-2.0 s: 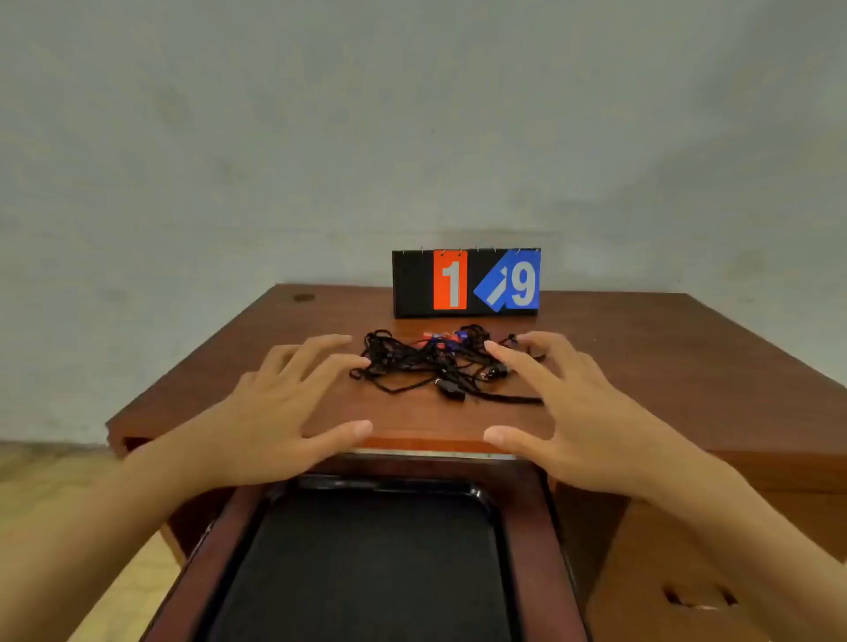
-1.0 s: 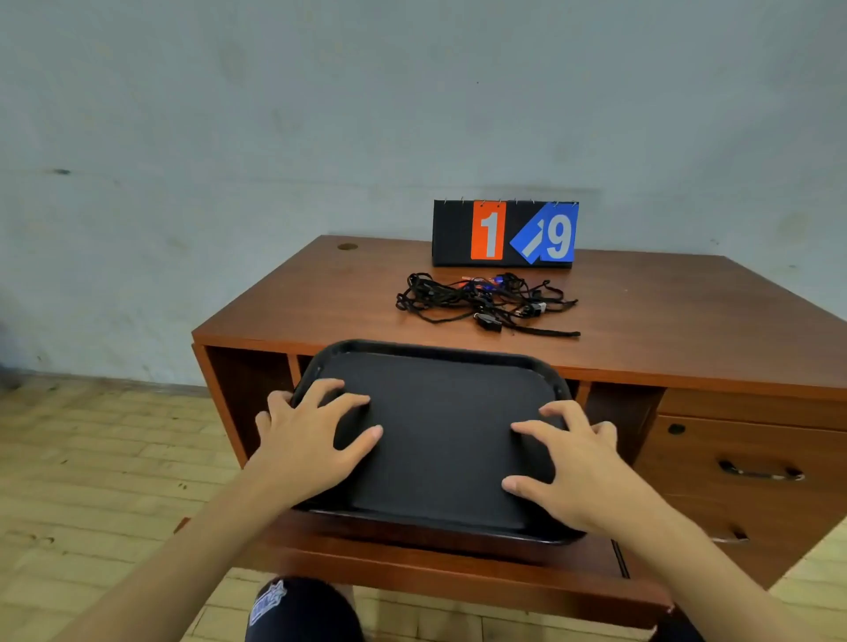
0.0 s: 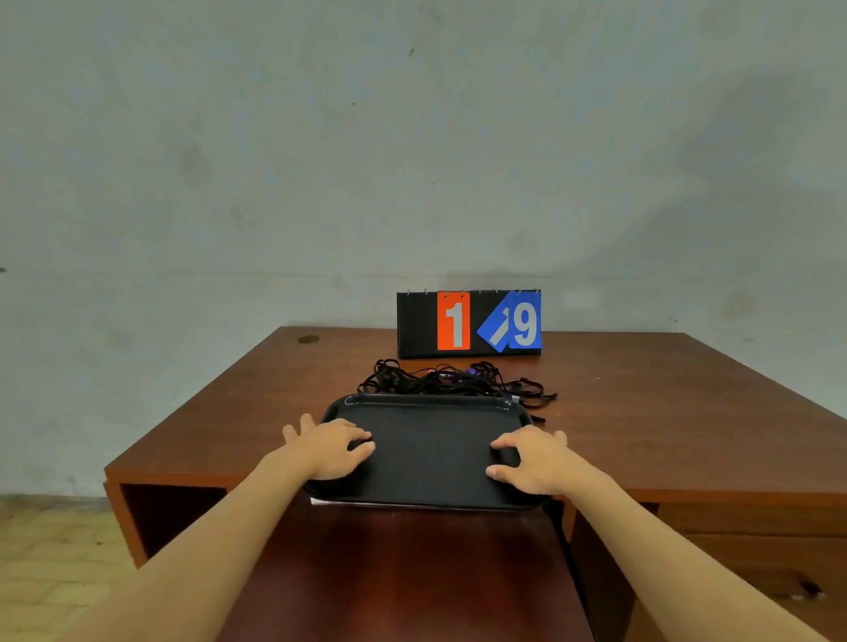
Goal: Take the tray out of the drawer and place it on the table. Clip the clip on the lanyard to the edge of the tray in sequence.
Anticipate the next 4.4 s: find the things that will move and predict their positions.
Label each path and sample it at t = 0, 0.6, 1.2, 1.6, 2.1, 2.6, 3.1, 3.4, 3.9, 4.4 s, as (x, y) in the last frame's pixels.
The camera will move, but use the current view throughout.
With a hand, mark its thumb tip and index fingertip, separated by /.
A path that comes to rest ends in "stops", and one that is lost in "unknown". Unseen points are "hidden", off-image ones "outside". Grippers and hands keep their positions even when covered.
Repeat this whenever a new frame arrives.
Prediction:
all-black whistle: hidden hidden (454, 385) (451, 386) (453, 387) (441, 376) (378, 388) (377, 396) (374, 404) (371, 410)
black whistle with grey tip: hidden hidden hidden (503, 338) (499, 339) (487, 337) (431, 381) (420, 382) (401, 380) (392, 398)
left hand: (376, 441)/(374, 433) (452, 386)/(457, 388) (464, 394)/(466, 391) (461, 396)/(462, 389) (473, 393)/(467, 395) (459, 366)/(459, 370) (388, 371)/(382, 379) (386, 379)/(381, 386) (380, 381)/(375, 389) (379, 388)/(374, 394)
right hand: (482, 466)/(492, 446) (496, 392)/(493, 387) (485, 363)/(489, 371) (492, 337)/(494, 338) (486, 335)/(488, 338) (477, 334)/(479, 331) (426, 369)/(423, 361) (416, 370)/(416, 367) (397, 370)/(395, 362) (387, 384)/(387, 377)

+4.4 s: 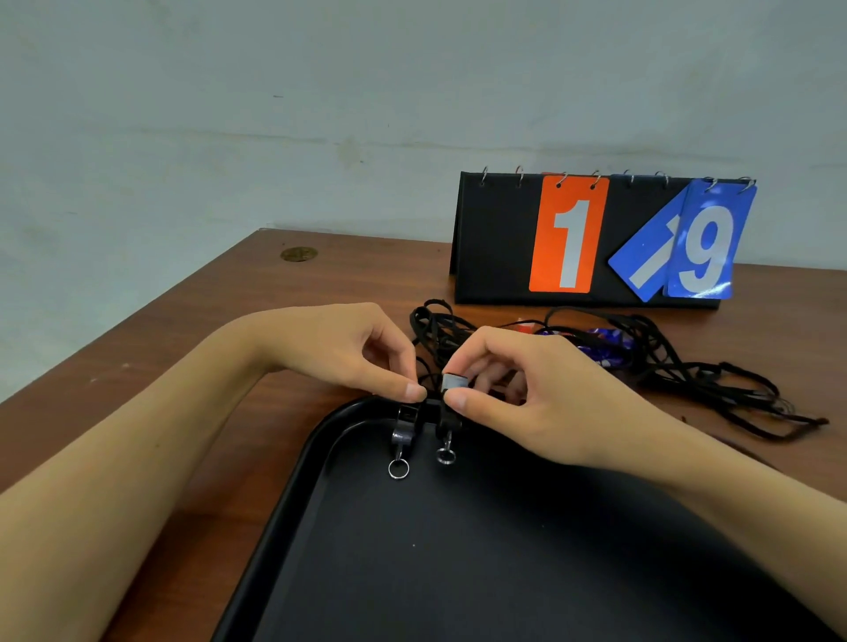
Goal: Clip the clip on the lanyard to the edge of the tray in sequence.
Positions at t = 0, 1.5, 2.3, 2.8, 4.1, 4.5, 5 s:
black whistle with grey tip: (451, 408) (431, 429) stops
red whistle: hidden (515, 334) (496, 333) (464, 335) (472, 408) (466, 417) (463, 431)
blue whistle: hidden hidden (588, 339) (579, 350) (556, 318) (547, 326) (536, 344)
left hand: (425, 391)/(413, 399) (529, 309)/(526, 313) (496, 337)/(510, 328) (485, 345)/(484, 336) (483, 394)/(492, 380) (472, 401)/(480, 391) (472, 412)/(476, 402)
right hand: (449, 394)/(447, 374) (602, 326)/(592, 327) (603, 328)/(585, 323) (586, 340)/(574, 333) (549, 321)/(552, 281) (541, 330)/(555, 285) (534, 338)/(538, 308)

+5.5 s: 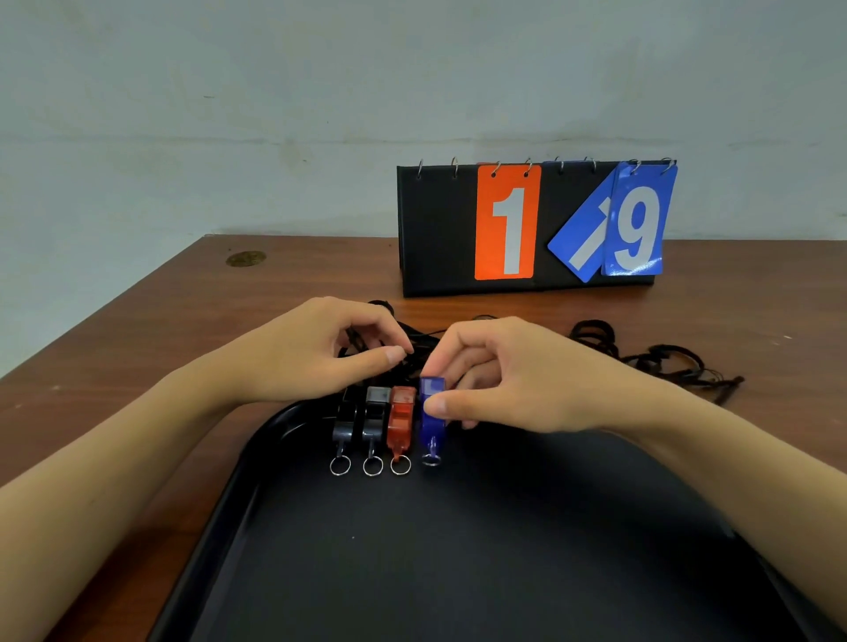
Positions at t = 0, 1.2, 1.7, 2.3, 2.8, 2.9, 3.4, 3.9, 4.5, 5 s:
blue whistle: (489, 327) (489, 327) (500, 334) (474, 320) (440, 279) (433, 265) (467, 351) (470, 402) (462, 422) (453, 425)
red whistle: hidden (506, 338) (532, 324) (558, 308) (543, 266) (538, 262) (528, 292) (537, 325) stops
left hand: (397, 350)/(411, 352) (478, 297)/(489, 298) (483, 331)/(497, 323) (478, 327)/(502, 285) (444, 303)/(451, 265) (439, 284)/(444, 249) (471, 367)/(494, 319) (478, 431)/(487, 382) (483, 414)/(476, 396) (475, 411)/(474, 394)
right hand: (432, 402)/(428, 375) (516, 292)/(524, 301) (525, 344)/(527, 324) (541, 315)/(551, 306) (546, 268)/(529, 236) (543, 260)/(527, 236) (524, 287)/(519, 279) (522, 320)/(521, 310) (520, 325)/(518, 319) (524, 321)/(523, 312)

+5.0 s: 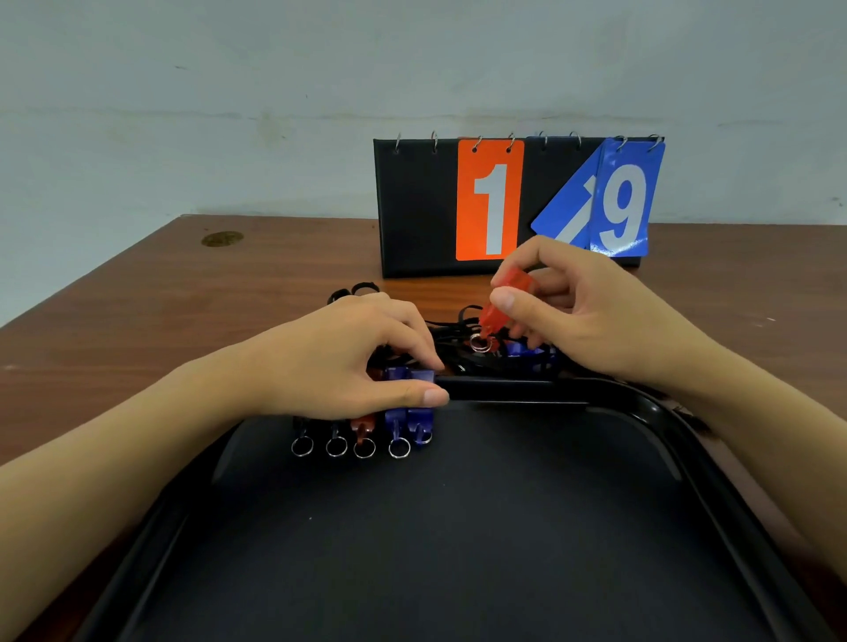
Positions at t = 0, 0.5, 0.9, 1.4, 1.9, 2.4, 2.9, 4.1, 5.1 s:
red whistle: (504, 304) (453, 396) (444, 400) (439, 406) stops
red whistle: (482, 346) (482, 346) (482, 346) (482, 346) (482, 346) (482, 333) (469, 292) (492, 250) (469, 391)
blue whistle: (524, 349) (524, 349) (524, 349) (524, 349) (524, 349) (536, 326) (570, 290) (583, 245) (533, 295)
left hand: (444, 389)/(446, 373) (415, 332)/(428, 341) (412, 333)/(428, 344) (415, 336)/(432, 343) (499, 324)/(501, 324) (475, 338)/(500, 306) (466, 305)/(477, 264) (507, 255)/(515, 247) (483, 382)/(490, 360)
right hand: (496, 296)/(497, 288) (448, 383)/(446, 379) (438, 381)/(434, 378) (438, 349)/(442, 363) (526, 329)/(518, 332) (530, 317)/(531, 318) (559, 280)/(543, 292) (579, 235)/(582, 228) (528, 296)/(521, 282)

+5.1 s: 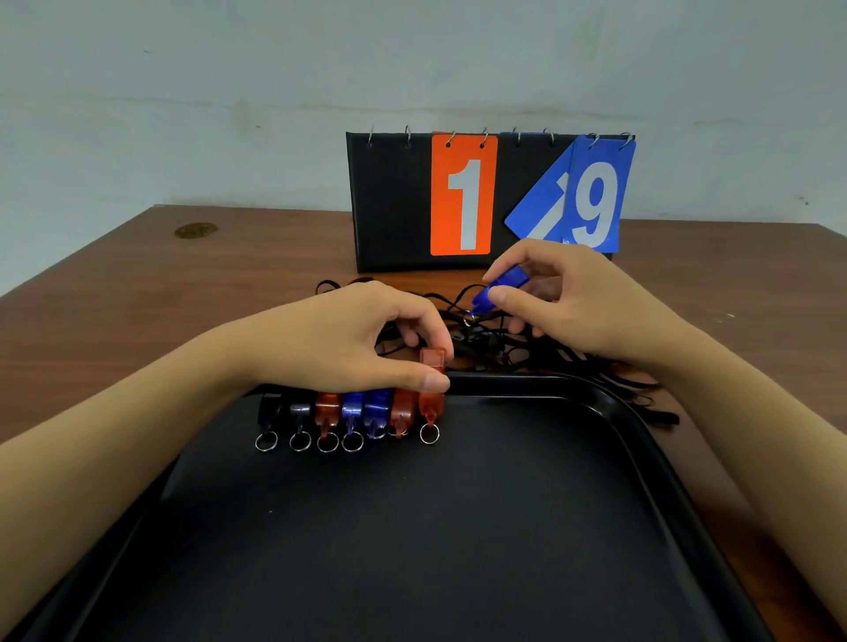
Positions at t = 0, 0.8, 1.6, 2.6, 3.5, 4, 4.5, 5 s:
blue whistle: (498, 291) (478, 356) (453, 398) stops
black whistle with grey tip: hidden hidden hidden (477, 312) (469, 272) (423, 262) (452, 273) (490, 339)
left hand: (443, 377)/(452, 355) (435, 343)/(450, 342) (418, 330)/(438, 326) (417, 325)/(440, 316) (422, 277)/(436, 257) (391, 261)/(399, 263) (415, 279)/(423, 280) (371, 304)/(386, 309)
right hand: (492, 292)/(487, 278) (484, 352)/(466, 331) (448, 382)/(441, 364) (485, 320)/(468, 265) (475, 289)/(471, 252) (508, 271)/(495, 261) (475, 277)/(465, 262) (489, 316)/(485, 316)

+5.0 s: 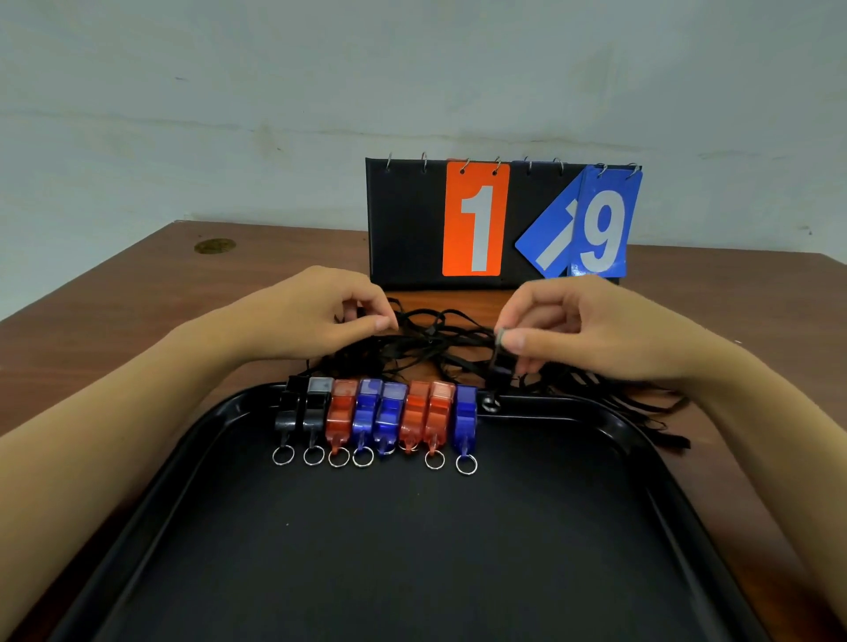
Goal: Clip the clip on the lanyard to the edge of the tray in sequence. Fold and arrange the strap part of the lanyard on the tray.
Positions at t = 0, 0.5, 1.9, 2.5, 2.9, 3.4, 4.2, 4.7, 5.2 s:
black whistle with grey tip: (503, 360) (493, 404) (485, 412) stops
black lanyard strap: hidden hidden (448, 299) (432, 237) (417, 230) (440, 277) (375, 227) (306, 215) (421, 297)
left hand: (387, 322)/(401, 328) (374, 321)/(391, 327) (426, 293)/(445, 287) (319, 230)/(323, 235) (280, 211)/(274, 212) (347, 255)/(345, 267) (365, 197)/(414, 204) (309, 182)/(339, 195) (447, 280)/(459, 297)
right hand: (504, 338)/(499, 337) (482, 375)/(487, 379) (472, 308)/(464, 309) (565, 245)/(556, 283) (586, 244)/(586, 284) (575, 221)/(563, 259) (462, 354)/(457, 342) (516, 322)/(523, 317) (430, 366)/(434, 234)

